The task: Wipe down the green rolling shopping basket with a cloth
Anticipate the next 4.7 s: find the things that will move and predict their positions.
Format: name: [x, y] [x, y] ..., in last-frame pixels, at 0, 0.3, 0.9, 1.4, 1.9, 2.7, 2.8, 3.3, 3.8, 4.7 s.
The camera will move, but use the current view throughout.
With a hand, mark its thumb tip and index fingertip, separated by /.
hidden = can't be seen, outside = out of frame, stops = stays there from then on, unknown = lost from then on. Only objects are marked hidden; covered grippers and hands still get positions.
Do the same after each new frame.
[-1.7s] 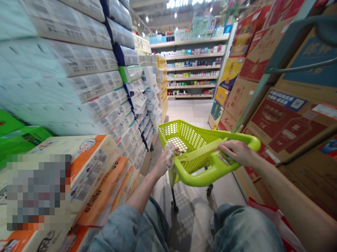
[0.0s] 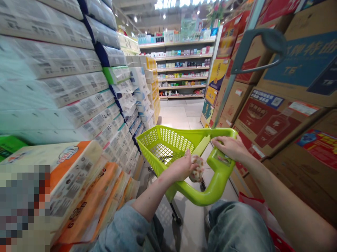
green rolling shopping basket: [177, 152] [178, 153] [181, 148] [178, 151] [177, 157] stops
patterned cleaning cloth: [196, 168] [199, 165] [209, 141] [201, 161] [190, 178] [181, 187] [169, 176] [172, 181] [156, 171] [155, 166]
left hand: [197, 165]/[192, 154] [200, 162]/[193, 163] [212, 142]/[207, 141] [201, 160]/[198, 161] [189, 182]/[190, 180] [175, 188]/[179, 173] [165, 178]/[168, 166] [170, 179]/[176, 172] [153, 169]/[159, 163] [153, 165]/[156, 161]

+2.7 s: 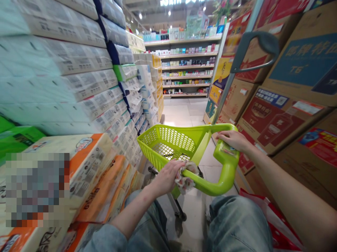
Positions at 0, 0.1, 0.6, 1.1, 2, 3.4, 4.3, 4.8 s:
patterned cleaning cloth: [186, 176] [175, 167] [177, 172] [162, 163] [161, 159] [194, 165] [221, 155] [214, 157]
left hand: [180, 178]/[185, 164] [171, 169]/[174, 158] [176, 170]/[181, 164] [159, 162]/[165, 157] [159, 158]/[162, 155] [190, 173]/[192, 158] [179, 157]/[181, 163] [180, 156]/[180, 161]
right hand: [218, 136]/[217, 140] [218, 136]/[217, 139] [218, 135]/[217, 138] [219, 134]/[217, 138] [212, 137]/[211, 142] [217, 130]/[213, 134] [223, 159]/[217, 155] [199, 169]/[196, 159]

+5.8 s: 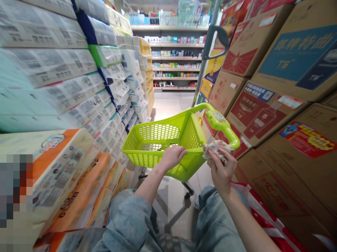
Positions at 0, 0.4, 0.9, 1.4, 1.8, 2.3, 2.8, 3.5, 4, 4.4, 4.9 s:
patterned cleaning cloth: [217, 150] [200, 171] [198, 166] [207, 146] [219, 146] [220, 146] [214, 149] [220, 145] [216, 120] [208, 116] [208, 126]
left hand: [186, 151]/[184, 154] [193, 151]/[191, 153] [190, 151]/[192, 150] [189, 153]/[191, 151] [186, 154]/[189, 153] [201, 160]/[198, 154] [192, 157]/[190, 147] [189, 155]/[187, 153] [188, 160]/[187, 158] stops
right hand: [213, 159]/[209, 151] [202, 171]/[201, 167] [200, 168]/[197, 162] [202, 151]/[200, 144] [225, 143]/[223, 142] [227, 143]/[222, 143] [219, 146]/[216, 142] [221, 142]/[220, 139] [215, 123]/[218, 117] [209, 113]/[210, 115] unknown

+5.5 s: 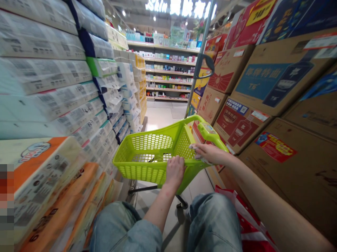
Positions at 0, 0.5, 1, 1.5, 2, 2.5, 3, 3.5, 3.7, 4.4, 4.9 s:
green rolling shopping basket: [163, 150] [165, 148] [168, 145] [170, 145] stops
patterned cleaning cloth: [196, 150] [194, 152] [171, 156] [193, 151] [187, 159] [184, 166] [197, 162] [174, 175] [181, 170] [196, 165] [202, 168]
left hand: [185, 166]/[182, 163] [168, 163]/[168, 159] [166, 162]/[166, 161] [166, 164]/[164, 166] [166, 165]/[162, 167] [168, 166]/[165, 168] stops
right hand: [195, 151]/[192, 150] [195, 157]/[193, 149] [172, 162]/[170, 151] [197, 157]/[192, 147] [190, 163]/[186, 154] [185, 166]/[184, 159] [199, 162]/[197, 157] [176, 172]/[174, 166] [183, 172]/[180, 166] [201, 159]/[200, 158] [206, 165]/[208, 161]

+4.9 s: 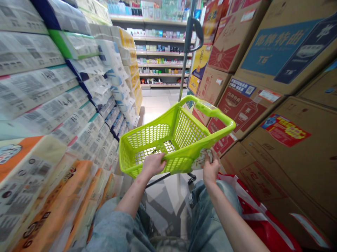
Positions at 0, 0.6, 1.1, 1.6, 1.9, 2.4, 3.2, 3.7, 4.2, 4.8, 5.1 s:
patterned cleaning cloth: [203, 157] [196, 165] [171, 170] [196, 149] [170, 151] [194, 146] [178, 152] [169, 158] [153, 168] [187, 155] [185, 153]
left hand: [165, 161]/[163, 160] [167, 161]/[166, 161] [166, 161]/[166, 160] [163, 149]/[168, 149] [164, 146]/[169, 143] [160, 146]/[166, 143] [143, 156]/[141, 166] [143, 157]/[140, 167] [146, 161]/[143, 169] [146, 163]/[143, 172] [146, 163]/[143, 173]
right hand: [207, 155]/[210, 150] [199, 160]/[201, 158] [173, 164]/[171, 162] [198, 146]/[199, 141] [174, 159]/[171, 149] [195, 143]/[194, 138] [179, 147]/[179, 142] [173, 155]/[171, 147] [158, 167]/[154, 157] [192, 153]/[188, 144] [189, 151]/[187, 142]

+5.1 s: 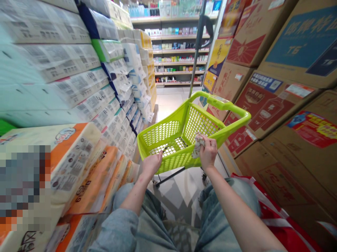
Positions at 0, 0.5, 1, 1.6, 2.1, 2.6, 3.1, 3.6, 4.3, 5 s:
green rolling shopping basket: [183, 134] [177, 131] [174, 133] [175, 132] [180, 130] stops
patterned cleaning cloth: [199, 145] [174, 156] [188, 147] [188, 149] [176, 167] [181, 166] [193, 153] [194, 152] [190, 158] [199, 155]
left hand: [162, 152]/[159, 161] [171, 155]/[169, 161] [178, 154]/[177, 158] [179, 157]/[175, 159] [175, 158]/[173, 161] [185, 153]/[183, 154] [180, 154]/[181, 152] stops
right hand: [203, 143]/[201, 135] [179, 157]/[177, 150] [189, 147]/[190, 145] [190, 149]/[190, 147] [181, 166]/[182, 160] [181, 164]/[180, 160] [195, 150]/[196, 148] [195, 150]/[196, 147] [193, 156]/[191, 152] [198, 151]/[198, 150]

